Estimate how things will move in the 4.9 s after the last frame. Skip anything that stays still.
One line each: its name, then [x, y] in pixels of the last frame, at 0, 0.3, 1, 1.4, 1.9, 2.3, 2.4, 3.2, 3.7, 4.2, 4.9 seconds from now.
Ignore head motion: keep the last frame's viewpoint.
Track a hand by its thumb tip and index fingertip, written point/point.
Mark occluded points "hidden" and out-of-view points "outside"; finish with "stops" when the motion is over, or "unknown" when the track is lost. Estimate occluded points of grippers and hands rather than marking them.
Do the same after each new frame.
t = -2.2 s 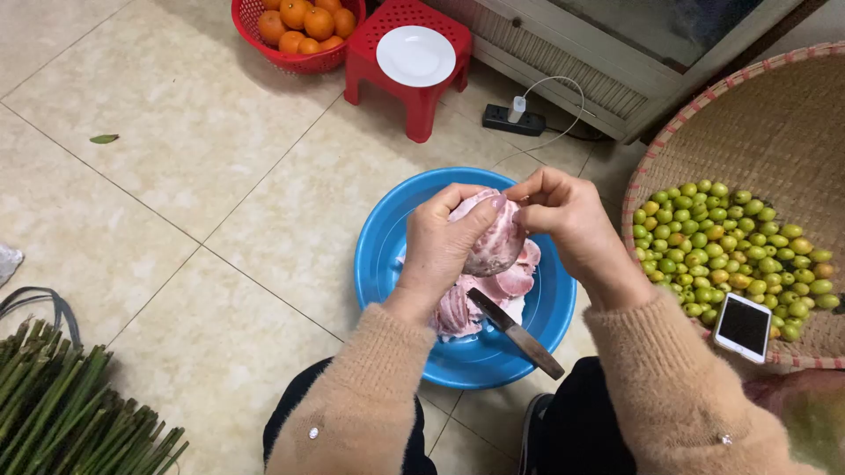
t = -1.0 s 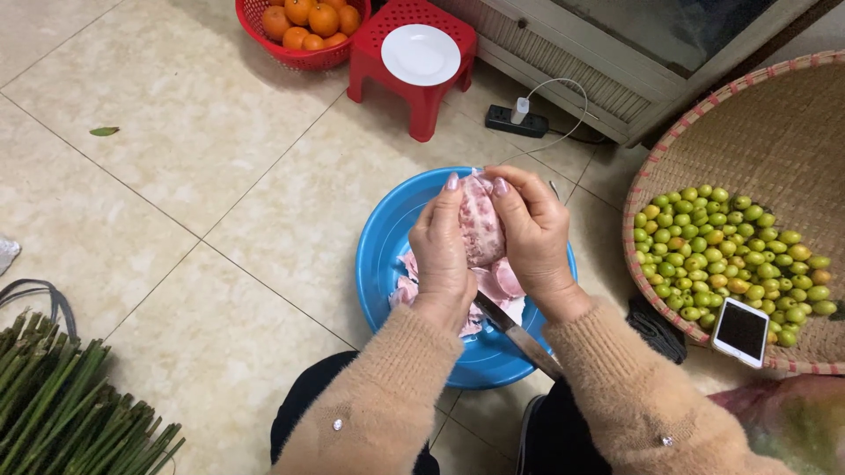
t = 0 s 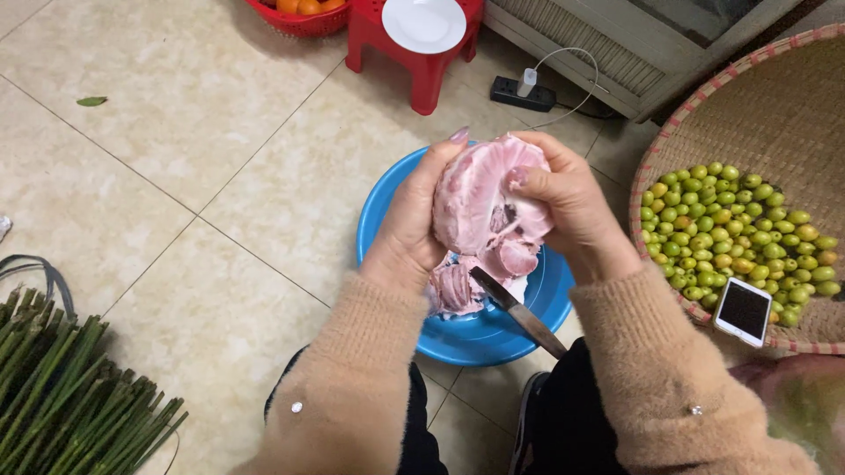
peeled pink pomelo wedge: [482, 195] [453, 200] [423, 170] [434, 167] [470, 177] [502, 190] [507, 189] [511, 175] [482, 184] [504, 188] [532, 221]
thin pink pomelo membrane piece: [529, 182] [527, 186] [450, 277] [455, 276] [455, 276] hidden hidden hidden hidden hidden hidden
left hand: [463, 133]/[474, 154] [445, 136]/[458, 151] [395, 119]/[416, 135] [405, 115]/[425, 127] [451, 128]/[462, 140] [491, 148]/[510, 156] [496, 148]/[513, 153] [511, 153]/[504, 138] [457, 141]/[468, 149] [502, 147]/[502, 143] [539, 195]/[540, 187]
right hand: [511, 175]/[512, 137] [515, 175]/[517, 159] [464, 251]/[460, 244] [511, 223]/[504, 236] [537, 174]/[543, 204] [509, 186]/[516, 154] [513, 190]/[520, 156] [505, 219]/[520, 142] [489, 234]/[502, 142] [507, 215]/[517, 136] [549, 186]/[546, 183]

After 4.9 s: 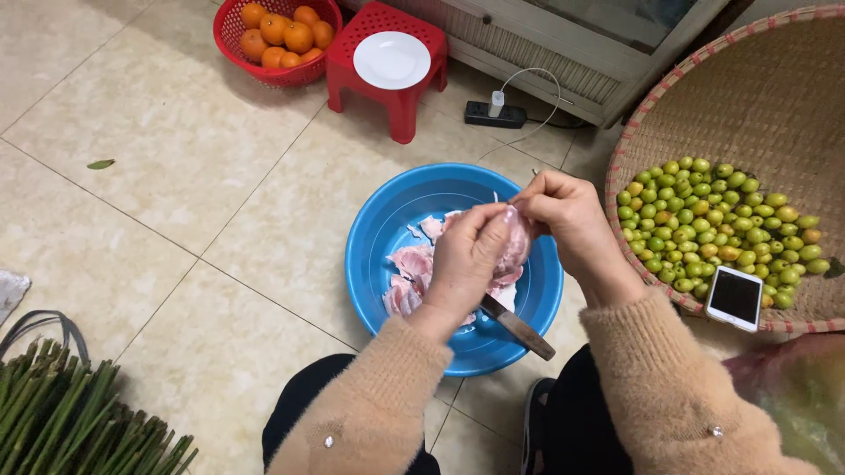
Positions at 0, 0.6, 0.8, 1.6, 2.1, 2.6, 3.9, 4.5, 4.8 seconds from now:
peeled pink pomelo wedge: [507, 240] [481, 220] [484, 228] [477, 235] [493, 245] [496, 229] [420, 275] [416, 268] [417, 268]
left hand: [507, 217]/[510, 209] [476, 201]/[474, 189] [479, 227]/[462, 183] [490, 240]/[477, 194] [470, 245]/[477, 195] [471, 223]/[464, 202] [405, 279]/[403, 268] [399, 270]/[402, 266] [410, 272]/[402, 261]
right hand: [520, 207]/[517, 204] [488, 243]/[489, 177] [496, 250]/[487, 191] [496, 256]/[471, 204] [535, 244]/[502, 195] [512, 209]/[510, 173] [458, 285]/[456, 260] [430, 280]/[428, 275] [492, 250]/[486, 235]

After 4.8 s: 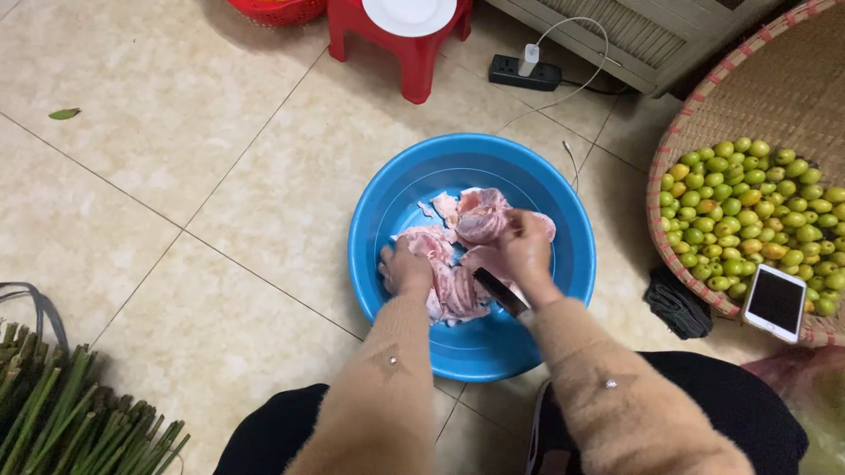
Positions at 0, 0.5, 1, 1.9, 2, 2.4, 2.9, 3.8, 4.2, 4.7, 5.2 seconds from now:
large peeled pink pomelo half: [531, 237] [521, 248] [518, 254] [553, 217] [566, 207] [545, 229] [532, 242] [521, 234] [515, 231] [512, 228] [515, 234]
left hand: [417, 253]/[408, 240] [488, 258]/[486, 248] [504, 258]/[497, 249] [521, 200]/[543, 228] [520, 182]/[547, 193] [539, 226]/[519, 186] [577, 271]/[525, 187] [544, 234]/[495, 184] [513, 211]/[485, 186] [484, 186]/[496, 203] [502, 205]/[485, 190]
right hand: [510, 233]/[504, 216] [536, 234]/[529, 208] [523, 235]/[525, 220] [603, 246]/[586, 164] [610, 228]/[618, 159] [638, 263]/[612, 209] [601, 258]/[584, 226] [578, 284]/[567, 207] [563, 289]/[576, 188] [547, 295]/[573, 190] [572, 282]/[570, 185]

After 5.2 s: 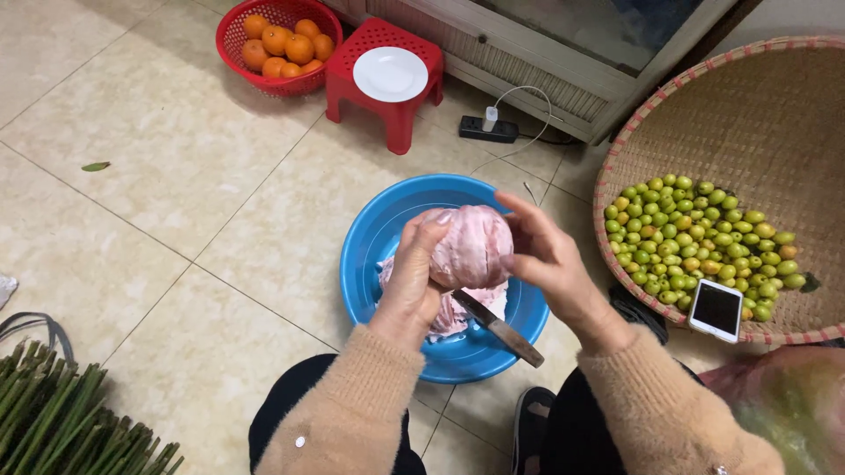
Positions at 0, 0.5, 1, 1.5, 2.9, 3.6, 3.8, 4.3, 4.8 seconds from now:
large peeled pink pomelo half: [469, 247] [481, 259] [485, 260] [484, 246] [502, 257] [477, 249] [480, 247] [420, 227] [393, 207]
pink pomelo segment: hidden hidden hidden hidden [527, 252] [495, 215] [487, 213] [471, 260] [425, 315]
left hand: [447, 211]/[438, 205] [498, 245]/[470, 205] [484, 235]/[468, 205] [463, 211]/[463, 205] [477, 231]/[474, 217] [489, 240]/[465, 219] [502, 254]/[469, 220] [370, 196]/[376, 185] [353, 195]/[358, 178]
right hand: [501, 268]/[497, 194] [515, 261]/[503, 228] [515, 229]/[510, 221] [490, 234]/[497, 194] [511, 208]/[491, 205] [491, 211]/[488, 201] [487, 206]/[485, 208] [471, 226]/[474, 229] [405, 309]/[420, 292]

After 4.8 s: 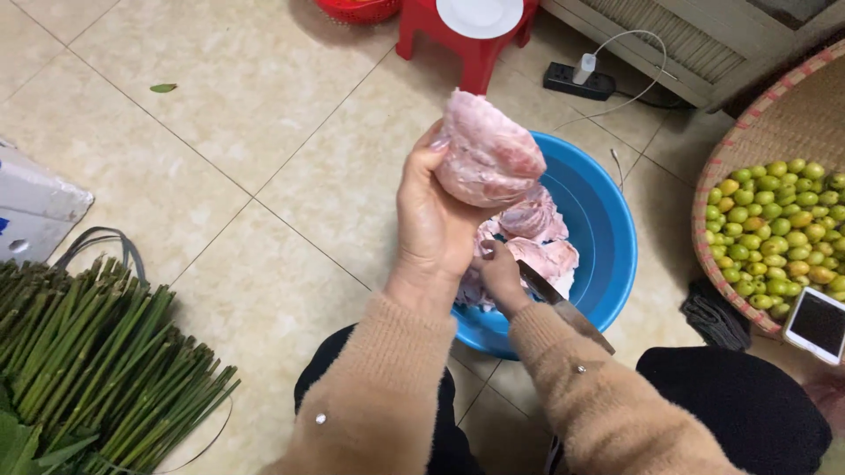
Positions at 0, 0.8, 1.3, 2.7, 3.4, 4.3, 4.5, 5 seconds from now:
large peeled pink pomelo half: [486, 152] [549, 177] [550, 184] [532, 189] [550, 209] [555, 202] [559, 205] [558, 213]
pink pomelo segment: [481, 270] [516, 282] [516, 282] [516, 282] [516, 282] hidden hidden hidden
left hand: [442, 133]/[448, 113] [576, 169]/[498, 122] [586, 190]/[529, 125] [550, 158]/[508, 134] [585, 212]/[547, 156] [561, 169]/[538, 157] [567, 176]/[542, 160] [560, 176]/[541, 165]
right hand: [460, 262]/[477, 246] [568, 191]/[584, 125] [584, 194]/[585, 157] [560, 230]/[578, 127] [587, 211]/[575, 171] [559, 182]/[574, 141] [558, 181]/[572, 146] [575, 167]/[568, 146]

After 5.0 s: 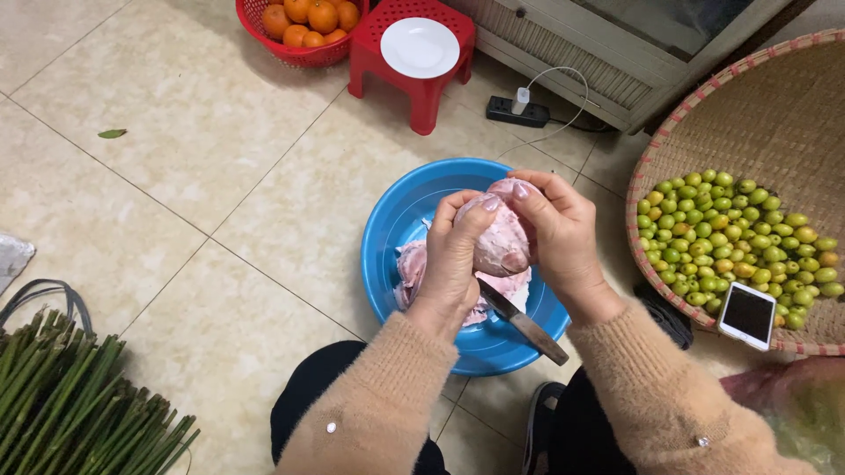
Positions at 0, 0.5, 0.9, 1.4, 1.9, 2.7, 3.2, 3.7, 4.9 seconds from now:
large peeled pink pomelo half: [499, 230] [497, 231] [499, 225] [440, 199] [439, 204] [493, 204] [484, 225] [472, 232] [474, 238]
pink pomelo segment: hidden [526, 212] [518, 191] [473, 272] [459, 304] stops
left hand: [497, 198]/[482, 190] [492, 191]/[480, 185] [530, 230]/[500, 196] [404, 161]/[405, 161] [404, 160]/[411, 176] [464, 171]/[456, 165] [459, 174]/[464, 186] [445, 189]/[450, 193] [453, 190]/[457, 193]
right hand: [507, 189]/[502, 172] [507, 190]/[505, 172] [508, 185]/[507, 187] [464, 246]/[474, 255] [447, 289]/[453, 275] [511, 223]/[514, 162] [511, 215]/[508, 190] [493, 246]/[490, 201] [500, 260]/[489, 195]

